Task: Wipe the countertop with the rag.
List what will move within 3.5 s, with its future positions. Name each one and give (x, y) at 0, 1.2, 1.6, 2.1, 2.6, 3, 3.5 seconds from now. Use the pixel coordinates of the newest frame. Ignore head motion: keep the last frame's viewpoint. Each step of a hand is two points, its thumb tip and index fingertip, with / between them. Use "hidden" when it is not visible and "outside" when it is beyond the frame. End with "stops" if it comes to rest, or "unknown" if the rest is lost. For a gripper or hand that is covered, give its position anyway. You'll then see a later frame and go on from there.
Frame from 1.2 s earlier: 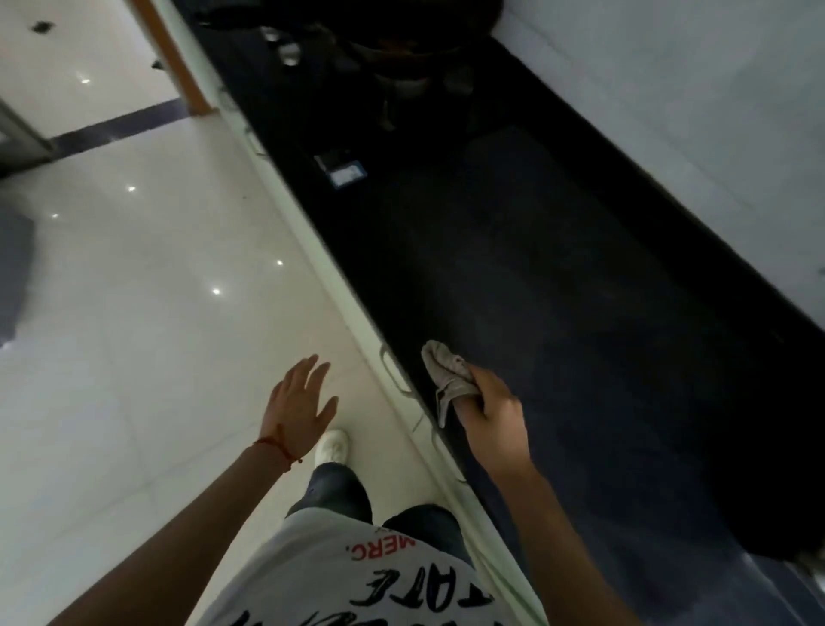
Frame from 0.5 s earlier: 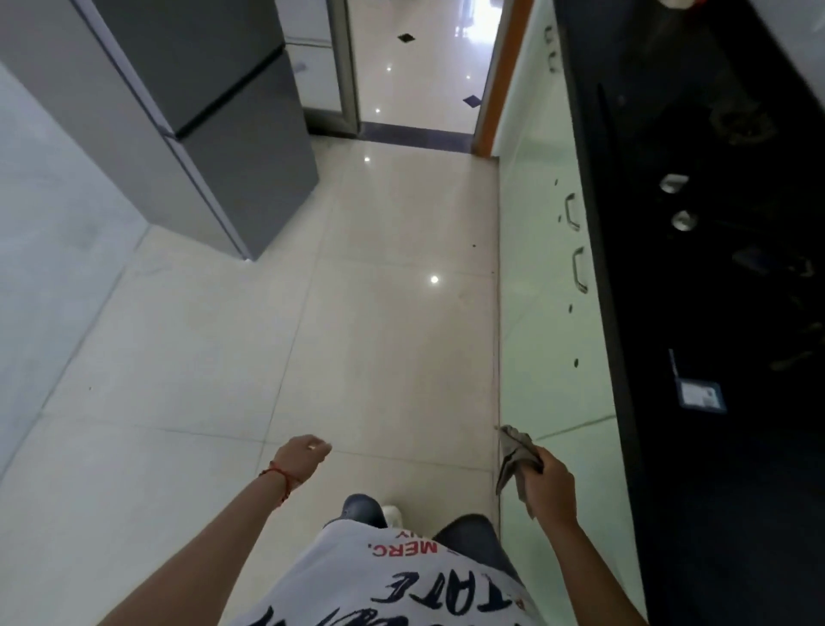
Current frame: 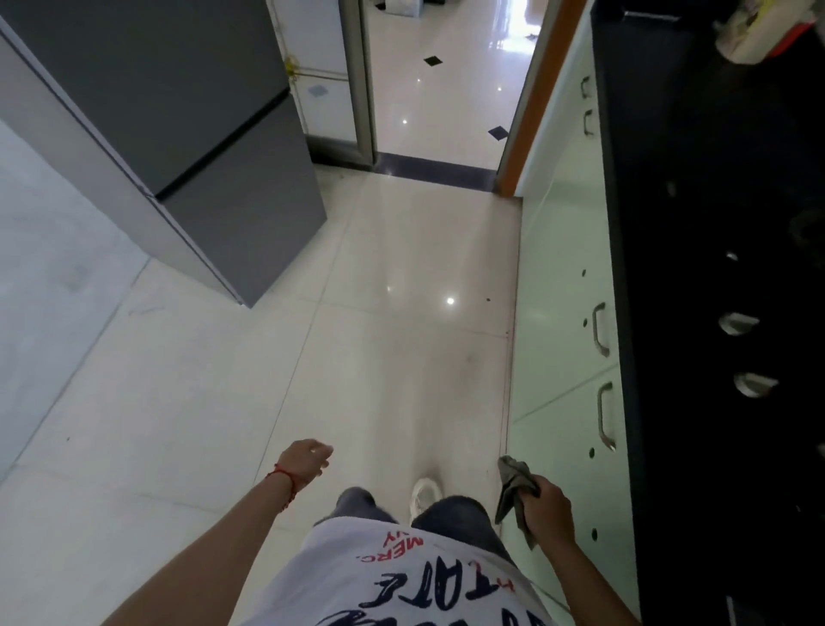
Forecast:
gray cloth rag: (514, 488) (506, 203) (526, 141) (538, 137) (558, 118) (677, 77) (790, 91)
left hand: (330, 447)/(328, 458) (381, 147)/(380, 159) (405, 110)/(405, 117) (494, 79)/(489, 89) (562, 74)/(559, 85) (644, 64)/(653, 70) (660, 73)/(660, 88)
right hand: (523, 484)/(517, 484) (511, 196)/(506, 205) (530, 135)/(524, 143) (543, 137)/(537, 138) (552, 124)/(551, 112) (674, 83)/(679, 73) (791, 87)/(810, 94)

